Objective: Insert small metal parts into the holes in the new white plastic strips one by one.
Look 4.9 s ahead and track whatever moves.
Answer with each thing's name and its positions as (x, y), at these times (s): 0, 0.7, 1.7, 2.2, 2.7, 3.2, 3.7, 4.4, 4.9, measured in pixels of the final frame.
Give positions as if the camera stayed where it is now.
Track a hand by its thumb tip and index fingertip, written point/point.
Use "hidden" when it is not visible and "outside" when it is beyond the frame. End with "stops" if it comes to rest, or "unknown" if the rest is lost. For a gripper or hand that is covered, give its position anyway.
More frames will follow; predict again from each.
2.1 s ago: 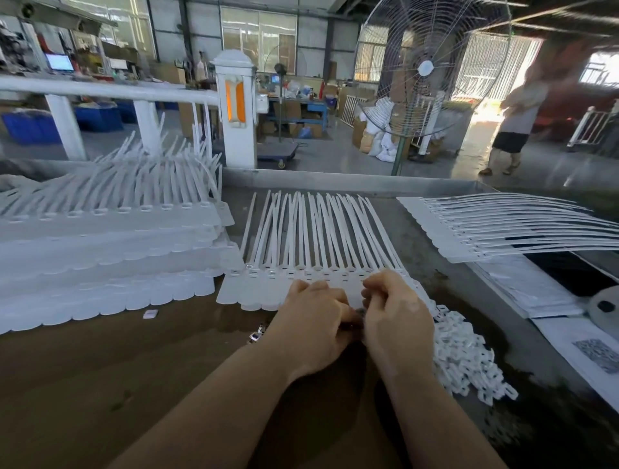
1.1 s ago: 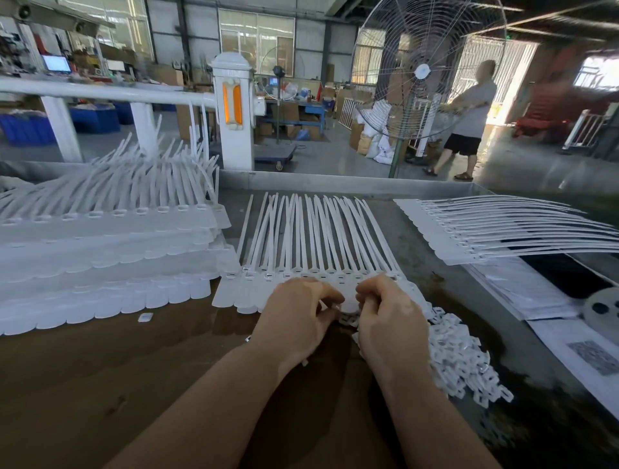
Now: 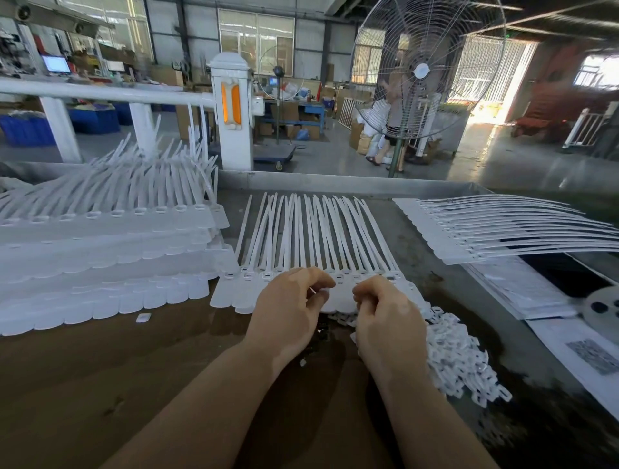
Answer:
small metal clip: (315, 291) (312, 291) (314, 289) (342, 265) (376, 264) (386, 274) (386, 274) (386, 280) hidden
left hand: (327, 284)/(337, 275) (322, 285)/(331, 274) (318, 282)/(324, 272) (344, 263)/(348, 258) (377, 263)/(379, 261) (385, 272)/(387, 271) (385, 275)/(386, 271) (388, 277)/(382, 270) (329, 248)/(337, 245)
right hand: (365, 294)/(352, 288) (364, 293)/(349, 289) (361, 295)/(347, 290) (354, 300)/(342, 293) (358, 303)/(344, 297) (354, 301)/(345, 298) (362, 290)/(343, 296) (357, 302)/(345, 296) (353, 306)/(346, 305)

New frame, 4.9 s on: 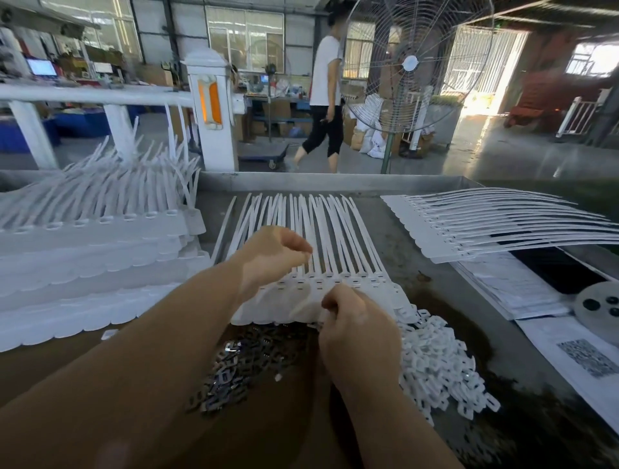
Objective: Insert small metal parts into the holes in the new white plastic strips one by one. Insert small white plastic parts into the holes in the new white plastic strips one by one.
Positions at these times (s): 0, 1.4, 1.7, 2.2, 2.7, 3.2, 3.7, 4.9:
white plastic seal strip: (87, 219) (87, 219) (87, 219) (87, 219) (87, 219) (87, 219) (87, 220) (143, 237)
left hand: (310, 253)/(318, 249) (264, 305)/(254, 277) (264, 296)/(254, 268) (277, 308)/(262, 274) (236, 265)/(218, 231) (187, 247)/(136, 224) (184, 249)/(144, 214) (212, 251)/(204, 234)
right hand: (334, 315)/(326, 314) (343, 309)/(330, 303) (351, 307)/(336, 298) (346, 312)/(331, 305) (344, 314)/(328, 308) stops

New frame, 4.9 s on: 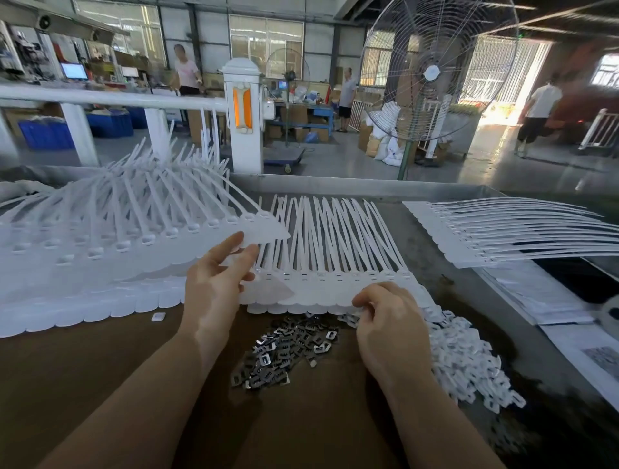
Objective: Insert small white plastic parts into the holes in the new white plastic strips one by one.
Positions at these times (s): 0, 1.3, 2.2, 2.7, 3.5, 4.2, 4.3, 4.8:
white plastic seal strip: (174, 232) (290, 243) (310, 232) (335, 245) (339, 241) (345, 232) (347, 231) (349, 245)
left hand: (255, 244)/(246, 229) (317, 285)/(291, 222) (237, 242)/(216, 197) (272, 257)/(275, 232) (253, 247)/(254, 220) (257, 247)/(258, 219) (259, 247)/(257, 218) (267, 258)/(262, 234)
right hand: (370, 307)/(355, 303) (372, 301)/(364, 254) (392, 296)/(387, 251) (410, 265)/(405, 249) (408, 271)/(407, 257) (418, 273)/(414, 255) (423, 275)/(414, 256) (429, 276)/(417, 257)

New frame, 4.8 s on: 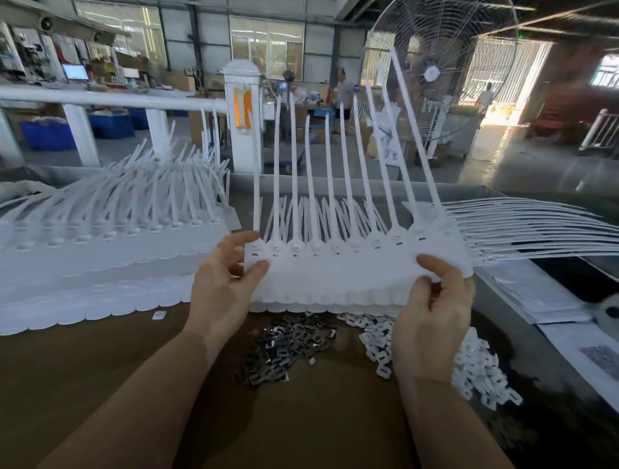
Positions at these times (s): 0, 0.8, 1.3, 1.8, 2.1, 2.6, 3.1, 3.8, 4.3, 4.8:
white plastic seal strip: (348, 244) (331, 272) (332, 277) stops
left hand: (267, 257)/(262, 233) (261, 277)/(266, 255) (267, 295)/(261, 263) (274, 283)/(255, 256) stops
right hand: (427, 275)/(416, 257) (347, 303)/(333, 294) (333, 317)/(318, 313) (330, 327)/(317, 325) (329, 331)/(317, 331) (330, 332)/(320, 332) (334, 337)/(326, 338) (330, 332)/(322, 341) (325, 335)/(320, 343) (307, 332)/(305, 327)

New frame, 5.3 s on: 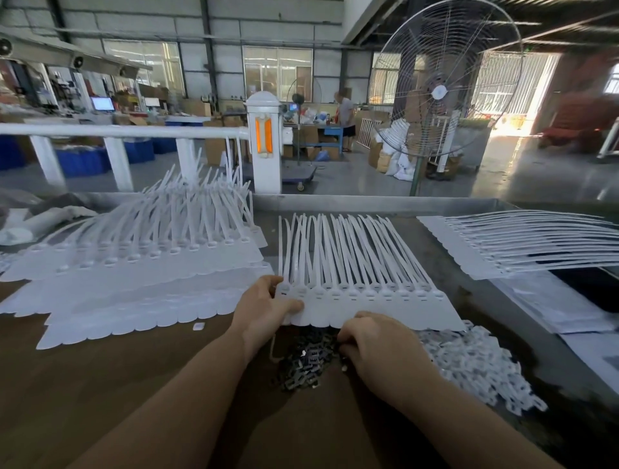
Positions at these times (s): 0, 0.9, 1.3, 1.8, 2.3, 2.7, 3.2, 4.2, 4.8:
small metal clip: hidden hidden hidden hidden hidden hidden (298, 349) (311, 324) (323, 310)
left hand: (300, 298)/(282, 276) (307, 294)/(283, 276) (303, 294)/(282, 272) (300, 296)/(280, 273) (301, 297)/(283, 272) (297, 290)/(282, 271) (295, 292)/(280, 272) (300, 295)/(284, 274) (321, 308)/(326, 309)
right hand: (338, 333)/(334, 331) (332, 299)/(322, 293) (339, 311)/(327, 305) (311, 344)/(299, 344) (308, 338)/(303, 338) (326, 322)/(314, 313) (296, 351)/(290, 343) (312, 323)/(314, 325) (327, 307)/(325, 309)

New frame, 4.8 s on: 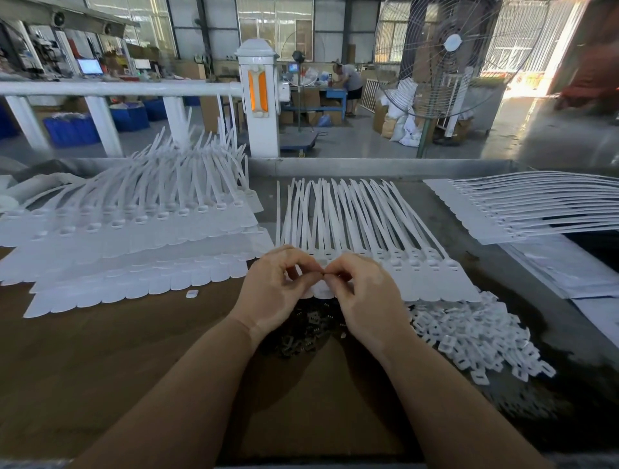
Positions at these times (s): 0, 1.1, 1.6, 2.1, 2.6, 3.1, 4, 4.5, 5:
small metal clip: (322, 275) (279, 253) (282, 258) (285, 261) stops
left hand: (320, 273)/(325, 273) (276, 249)/(282, 242) (279, 251)/(284, 249) (283, 253)/(287, 254) (287, 256)/(288, 254) (276, 254)/(281, 251) (273, 257)/(287, 256) (272, 256)/(281, 251) (286, 262)/(285, 252)
right hand: (326, 272)/(324, 273) (328, 281)/(321, 281) (329, 281)/(322, 281) (329, 281)/(322, 281) (330, 282)/(323, 282) (329, 281)/(322, 282) (330, 281)/(322, 282) (330, 282)/(323, 282) (310, 305)/(295, 305)

